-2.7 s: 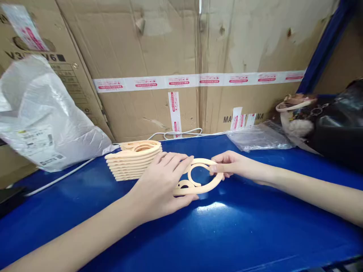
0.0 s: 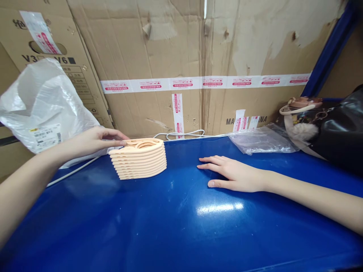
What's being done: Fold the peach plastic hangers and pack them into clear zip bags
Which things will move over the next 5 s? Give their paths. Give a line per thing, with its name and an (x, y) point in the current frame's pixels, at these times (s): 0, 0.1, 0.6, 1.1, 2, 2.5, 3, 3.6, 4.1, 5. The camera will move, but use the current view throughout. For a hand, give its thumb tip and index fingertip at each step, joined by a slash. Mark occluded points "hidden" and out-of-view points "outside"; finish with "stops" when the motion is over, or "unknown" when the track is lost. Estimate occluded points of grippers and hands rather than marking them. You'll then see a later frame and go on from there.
clear zip bag: (263, 141) (263, 141) (263, 141) (263, 141) (261, 139) (233, 156) (229, 185) (228, 185) (227, 196) (224, 191)
left hand: (130, 142)/(129, 144) (129, 142)/(130, 145) (128, 139)/(130, 136) (137, 125)/(142, 119) (196, 203)/(200, 178) (182, 180)/(185, 165) (176, 176)/(172, 176) (169, 174)/(168, 181) (193, 194)/(192, 185) (184, 216)/(184, 174)
right hand: (209, 188)/(196, 168) (209, 188)/(196, 168) (209, 188)/(196, 168) (209, 188)/(197, 168) (254, 151)/(246, 147) (228, 163)/(224, 161) (228, 221)/(227, 224) (230, 223)/(234, 221) outside/(202, 222) (223, 184)/(225, 187)

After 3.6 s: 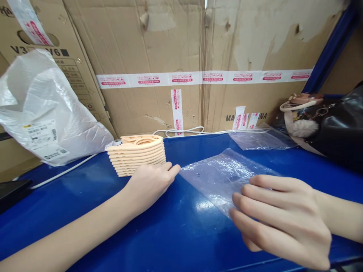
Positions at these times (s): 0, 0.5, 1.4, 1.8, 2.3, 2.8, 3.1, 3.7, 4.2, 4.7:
peach folding hanger: (137, 141) (137, 141) (137, 141) (137, 141) (137, 141) (137, 141) (137, 141) (139, 141) (138, 133) (197, 179)
clear zip bag: (230, 181) (228, 192) (224, 187) (224, 192) (220, 187) (210, 185) stops
left hand: (168, 171)/(167, 178) (192, 191)/(191, 182) (184, 213)/(184, 171) (187, 213)/(186, 167) (193, 222)/(194, 166) (185, 196)/(190, 143) (150, 144)/(151, 119) (145, 146)/(145, 131) (147, 139)/(144, 124) (204, 207)/(204, 158)
right hand: (231, 220)/(235, 217) outside/(202, 218) (223, 181)/(225, 183) (217, 200)/(194, 173) (217, 185)/(197, 167) (247, 205)/(214, 171) (243, 189)/(216, 165) (228, 154)/(222, 150) (226, 152)/(221, 150) (213, 178)/(222, 183)

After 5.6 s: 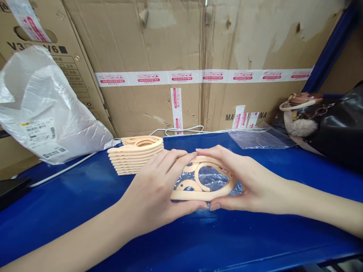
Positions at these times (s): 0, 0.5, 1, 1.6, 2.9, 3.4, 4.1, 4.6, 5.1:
peach folding hanger: (201, 179) (245, 144) (228, 154) (209, 165) (192, 167) (189, 164) stops
peach folding hanger: (137, 143) (137, 143) (137, 143) (137, 143) (137, 143) (137, 143) (137, 143) (138, 144) (162, 137)
clear zip bag: (216, 185) (211, 182) (211, 183) (212, 185) (216, 187) (215, 186) (212, 183) (205, 185) (205, 185)
left hand: (205, 202)/(197, 158) (197, 211)/(194, 169) (199, 212)/(195, 173) (207, 222)/(219, 193) (204, 219)/(226, 204) (205, 218)/(217, 195) (204, 216)/(208, 192) (138, 146)/(142, 131) (167, 154)/(165, 126)
right hand: (212, 209)/(196, 153) (252, 148)/(238, 135) unknown

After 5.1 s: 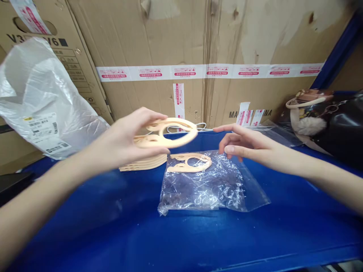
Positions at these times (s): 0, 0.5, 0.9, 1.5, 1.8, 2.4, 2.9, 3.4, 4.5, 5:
peach folding hanger: (164, 133) (200, 171) (200, 171) (258, 141) (245, 168) (231, 173) (224, 182) (209, 188) (188, 191) (188, 192)
left hand: (169, 151)/(167, 122) (202, 193)/(200, 149) (203, 193)/(199, 151) (188, 182)/(194, 171) (189, 193)/(192, 176) (199, 207)/(195, 173) (202, 210)/(199, 170) (204, 209)/(200, 169) (182, 176)/(191, 170) (172, 171)/(176, 174)
right hand: (226, 149)/(212, 133) (218, 163)/(206, 143) (220, 173)/(206, 139) (265, 145)/(245, 122) (261, 177)/(229, 148) (250, 185)/(216, 150) (242, 197)/(209, 156) (236, 195)/(205, 155) (221, 195)/(199, 160) (224, 193)/(201, 162)

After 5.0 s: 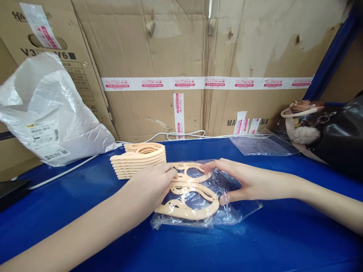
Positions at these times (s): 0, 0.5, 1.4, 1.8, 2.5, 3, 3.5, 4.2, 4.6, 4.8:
peach folding hanger: (187, 202) (189, 207) (201, 213) stops
peach folding hanger: (140, 150) (140, 150) (141, 150) (141, 147) (200, 175) (199, 177) (203, 185) (242, 164) (219, 180) (218, 180)
clear zip bag: (202, 196) (203, 200) (209, 198) (209, 198) (209, 198) (209, 198) (209, 198) (217, 199) (218, 205) (216, 206)
left hand: (171, 179)/(175, 183) (173, 178)/(178, 186) (142, 155)/(145, 139) (141, 153)/(145, 139) (202, 202)/(200, 152) (201, 201)/(199, 153) (211, 209)/(197, 152) (206, 215)/(206, 177) (206, 206)/(204, 168) (172, 169)/(187, 163)
right hand: (222, 204)/(200, 171) (224, 205)/(199, 171) (228, 171)/(216, 157) (227, 162)/(219, 153) (222, 172)/(217, 180) (219, 178)/(209, 174) (219, 205)/(203, 152) (256, 173)/(228, 146) (236, 191)/(227, 141) (241, 188)/(228, 145)

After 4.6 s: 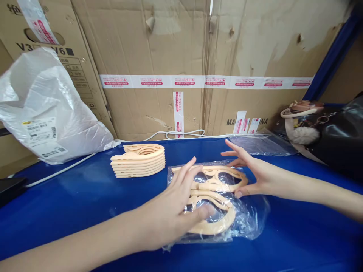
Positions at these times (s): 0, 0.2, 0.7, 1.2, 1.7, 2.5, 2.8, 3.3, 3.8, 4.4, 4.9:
peach folding hanger: (218, 179) (218, 180) (201, 174) (195, 175) (194, 176) (190, 172) stops
peach folding hanger: (139, 152) (139, 152) (139, 152) (139, 152) (139, 152) (139, 152) (139, 152) (140, 151) (177, 155) (195, 173) (196, 177)
clear zip bag: (217, 204) (215, 205) (215, 205) (215, 205) (214, 205) (208, 195) stops
left hand: (204, 205)/(203, 167) (171, 168)/(186, 162) (171, 165)/(171, 167) (172, 166)/(171, 168) (173, 167)/(171, 170) (154, 135)/(155, 138) (134, 133)/(139, 134) (138, 157)/(140, 143) (176, 171)/(177, 140) (196, 199)/(196, 152) (195, 200)/(197, 153)
right hand: (235, 190)/(227, 140) (241, 187)/(228, 145) (223, 178)/(214, 152) (216, 177)/(207, 153) (218, 178)/(207, 159) (214, 173)/(204, 155) (223, 162)/(212, 152) (225, 156)/(219, 147) (217, 152)/(213, 164) (215, 169)/(212, 178) (217, 177)/(205, 175)

